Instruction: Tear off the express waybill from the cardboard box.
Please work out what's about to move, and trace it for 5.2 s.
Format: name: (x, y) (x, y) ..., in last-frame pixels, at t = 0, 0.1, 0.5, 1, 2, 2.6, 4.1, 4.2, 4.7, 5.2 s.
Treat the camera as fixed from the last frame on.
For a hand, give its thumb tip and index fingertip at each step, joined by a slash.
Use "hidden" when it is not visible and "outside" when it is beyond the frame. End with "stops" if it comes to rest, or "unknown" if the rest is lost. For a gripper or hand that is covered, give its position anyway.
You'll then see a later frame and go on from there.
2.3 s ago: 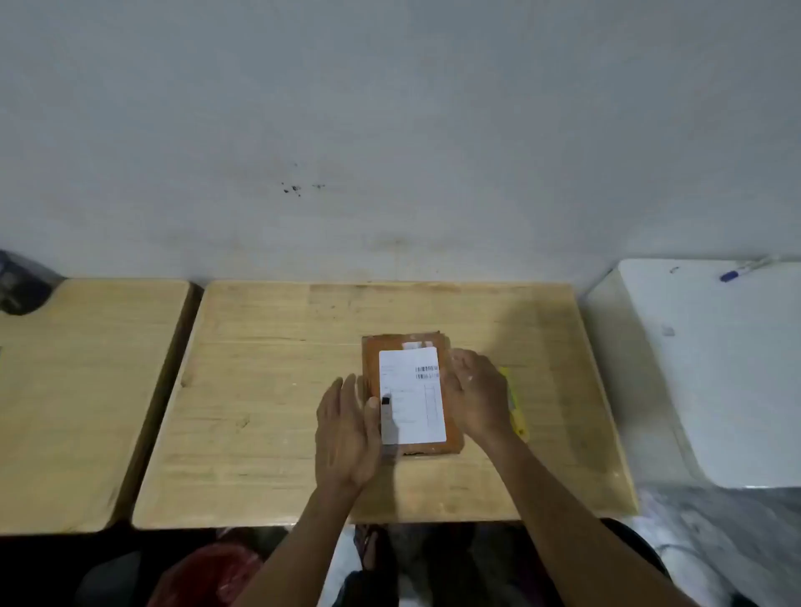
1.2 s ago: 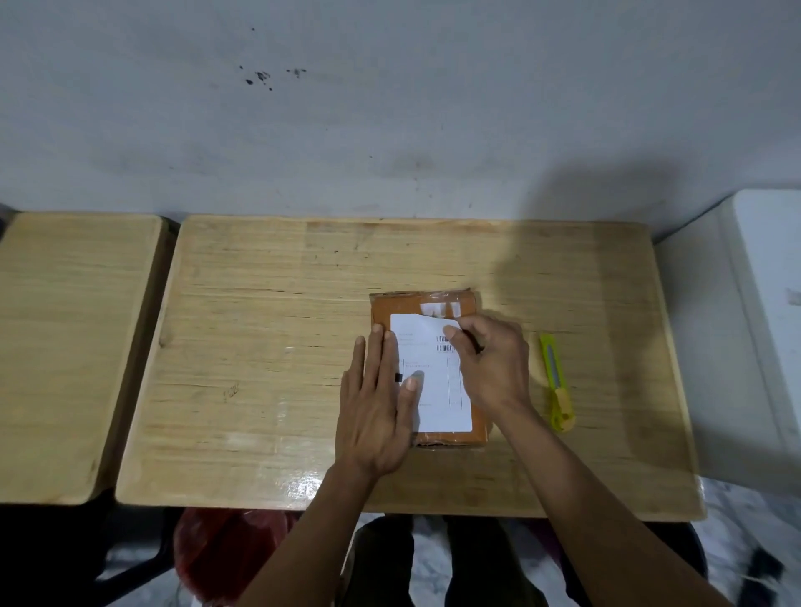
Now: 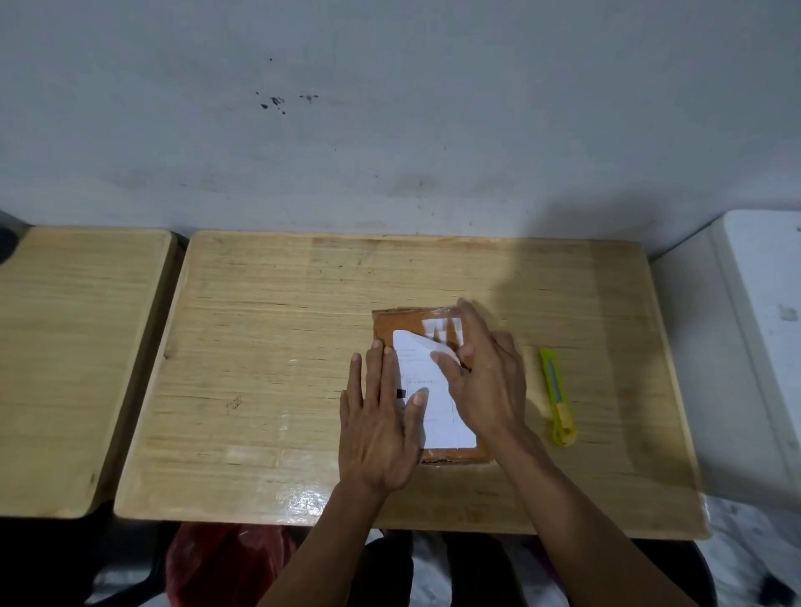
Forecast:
left hand: (416, 392)/(385, 350) (416, 393)/(386, 349) (415, 394)/(384, 349) (418, 393)/(386, 346) (453, 447)/(378, 367) (451, 441)/(379, 360) (461, 433)/(401, 350) (461, 430)/(400, 351) (469, 424)/(406, 349) (468, 425)/(407, 348)
right hand: (436, 352)/(454, 310) (435, 347)/(439, 329) (440, 348)/(433, 343) (436, 352)/(436, 353) (441, 353)/(442, 343) (458, 365)/(461, 369) (446, 361)/(481, 281) (443, 368)/(440, 292) (444, 366)/(451, 357) (445, 365)/(439, 365)

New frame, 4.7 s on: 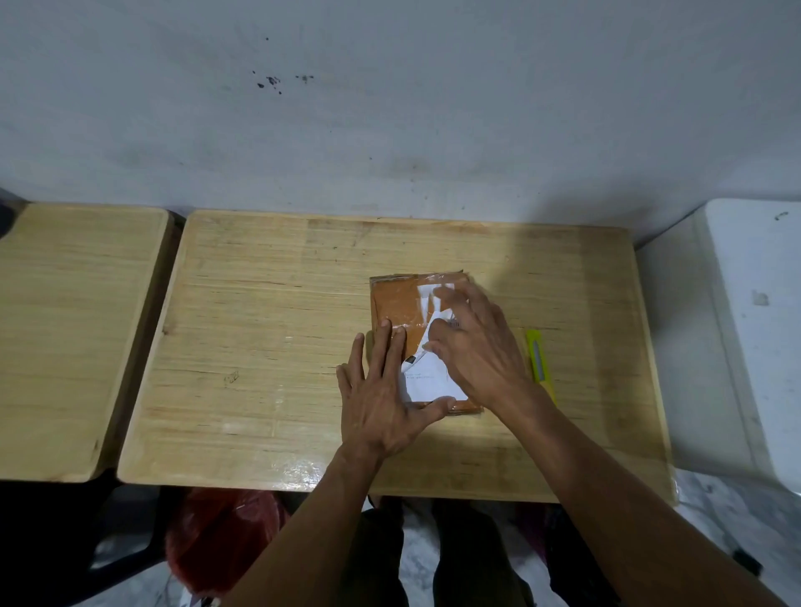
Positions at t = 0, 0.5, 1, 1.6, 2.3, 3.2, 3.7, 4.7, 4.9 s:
white paper waybill: (431, 370) (430, 374) (451, 361) (446, 362) (452, 351) (472, 341) (462, 335) (480, 309) (482, 320)
left hand: (455, 397)/(397, 328) (454, 398)/(398, 326) (452, 402)/(397, 323) (447, 406)/(396, 323) (446, 404)/(395, 324) (447, 402)/(398, 321) (447, 403)/(413, 320) (447, 393)/(411, 319) (432, 335)/(413, 311)
right hand: (433, 344)/(439, 336) (434, 343)/(428, 343) (458, 333)/(456, 341) (456, 338)/(455, 337) (435, 370)/(456, 394) (500, 328)/(498, 342) (477, 340)/(468, 328) (497, 289)/(493, 298) (504, 300)/(502, 309)

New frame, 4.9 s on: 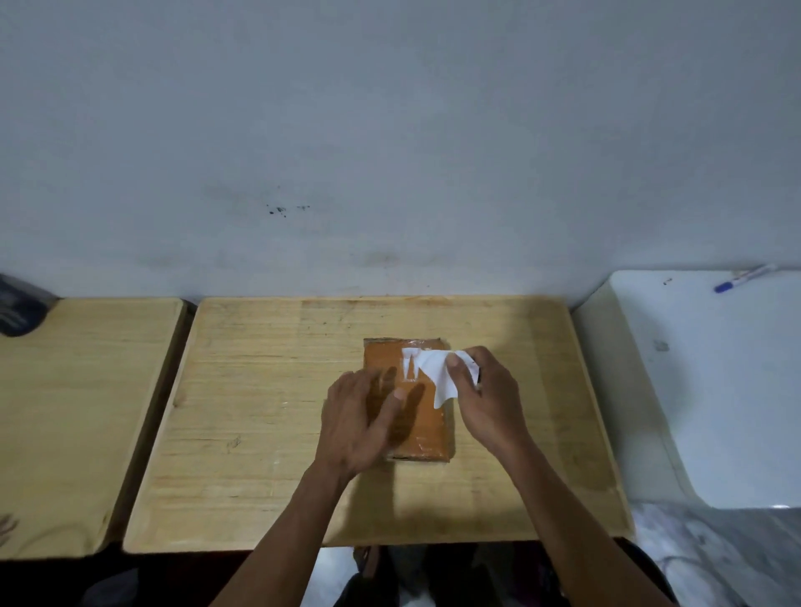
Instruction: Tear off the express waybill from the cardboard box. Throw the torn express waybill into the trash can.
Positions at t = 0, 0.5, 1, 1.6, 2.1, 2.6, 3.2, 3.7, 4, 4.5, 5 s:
white paper waybill: (441, 373) (442, 356) (498, 381) (614, 418) (689, 511) (747, 527) (754, 511) (713, 503) (715, 495) (732, 508) (722, 510)
left hand: (403, 386)/(389, 370) (431, 346)/(430, 337) (491, 372)/(484, 334) (697, 441)/(699, 454) outside outside outside outside outside outside outside
right hand: (454, 356)/(455, 364) (456, 393)/(466, 381) (528, 421)/(520, 402) (755, 474)/(739, 476) outside outside outside outside outside outside outside

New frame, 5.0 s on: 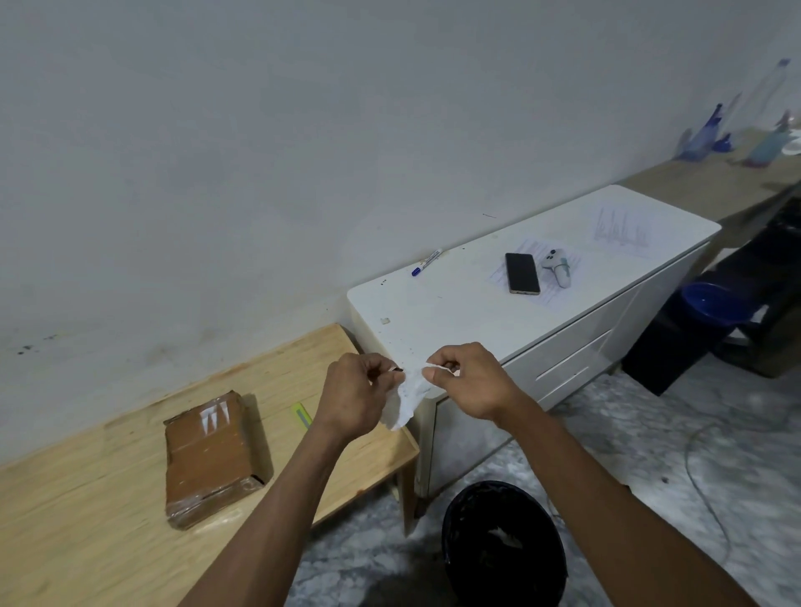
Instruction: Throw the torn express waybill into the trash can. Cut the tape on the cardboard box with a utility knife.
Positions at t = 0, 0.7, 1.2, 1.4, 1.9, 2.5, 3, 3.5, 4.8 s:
white paper waybill: (412, 392) (465, 458) (492, 535) (494, 547) (498, 556) (498, 556) hidden hidden hidden
yellow-green utility knife: (304, 415) (304, 415) (304, 415) (304, 415) (304, 415) (304, 415) (304, 415) (304, 415) (216, 386)
left hand: (399, 371)/(398, 383) (464, 430)/(466, 434) (495, 497)/(495, 499) (499, 509)/(491, 495) (498, 451)/(491, 441) (393, 413)/(390, 402) (189, 505)/(186, 503) (172, 442)/(163, 452) (219, 444)/(171, 443)
right hand: (426, 371)/(427, 379) (568, 461)/(565, 461) (562, 531)/(555, 539) (546, 528)/(555, 528) (561, 491)/(565, 490) (443, 401)/(445, 396) (263, 439)/(265, 427) (280, 410)/(280, 401) (224, 390)/(219, 386)

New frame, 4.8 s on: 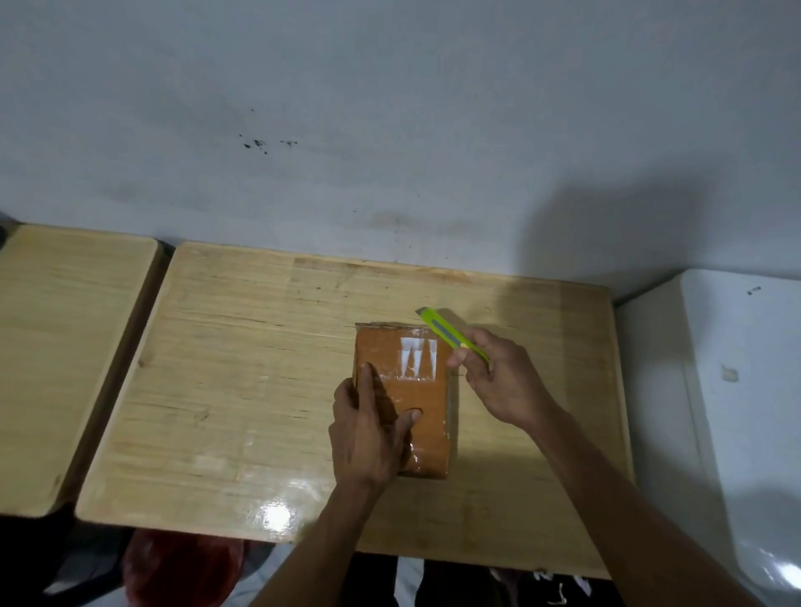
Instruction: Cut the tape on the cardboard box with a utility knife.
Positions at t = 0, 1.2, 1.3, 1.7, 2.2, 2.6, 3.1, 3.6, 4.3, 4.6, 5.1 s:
yellow-green utility knife: (451, 335) (395, 322) (395, 323) (400, 322) (417, 321) (439, 325) (470, 331) (494, 343) (468, 444) (480, 436) (466, 333)
left hand: (418, 409)/(364, 361) (415, 408)/(381, 373) (415, 406)/(382, 372) (415, 407)/(382, 373) (418, 403)/(385, 371) (418, 404)/(387, 374) (419, 406)/(389, 377) (415, 409)/(386, 377) (419, 350)/(402, 306) (408, 342)/(396, 314) (356, 400)/(326, 399)
right hand: (461, 350)/(452, 333) (416, 321)/(394, 305) (415, 324)/(395, 306) (418, 324)/(399, 305) (431, 330)/(412, 304) (461, 341)/(441, 317) (491, 337)/(471, 317) (509, 351)/(493, 332) (461, 462)/(458, 468) (467, 450)/(454, 463) (467, 349)/(469, 351)

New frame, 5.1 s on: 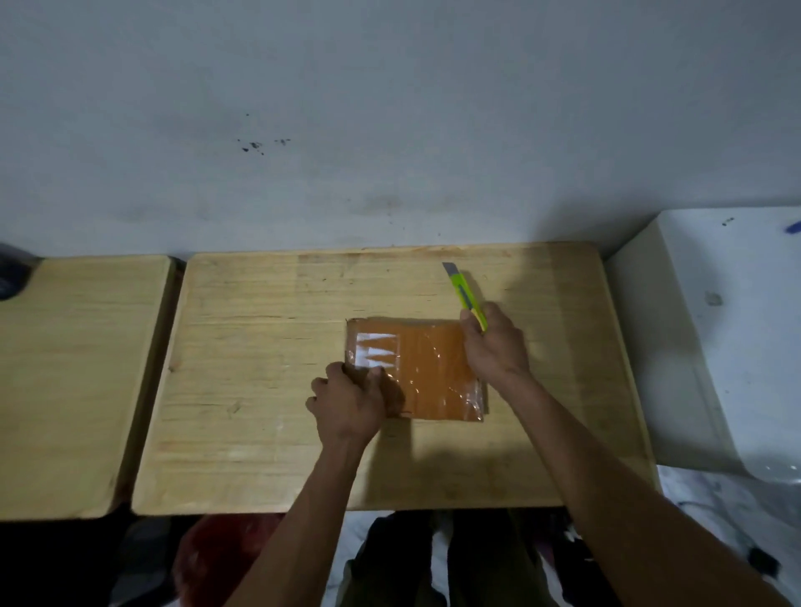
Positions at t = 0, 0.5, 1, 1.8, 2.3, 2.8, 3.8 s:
yellow-green utility knife: (467, 297) (480, 303) (505, 361) (489, 349) (492, 373) (498, 402) (528, 438)
left hand: (374, 369)/(346, 374) (391, 382)/(342, 365) (433, 372)/(399, 323) stops
right hand: (468, 307)/(471, 311) (480, 316)/(480, 323) (505, 384)/(508, 359) (491, 368)/(498, 342) (497, 396)/(501, 368) (502, 421)/(507, 393) (529, 440)/(517, 455)

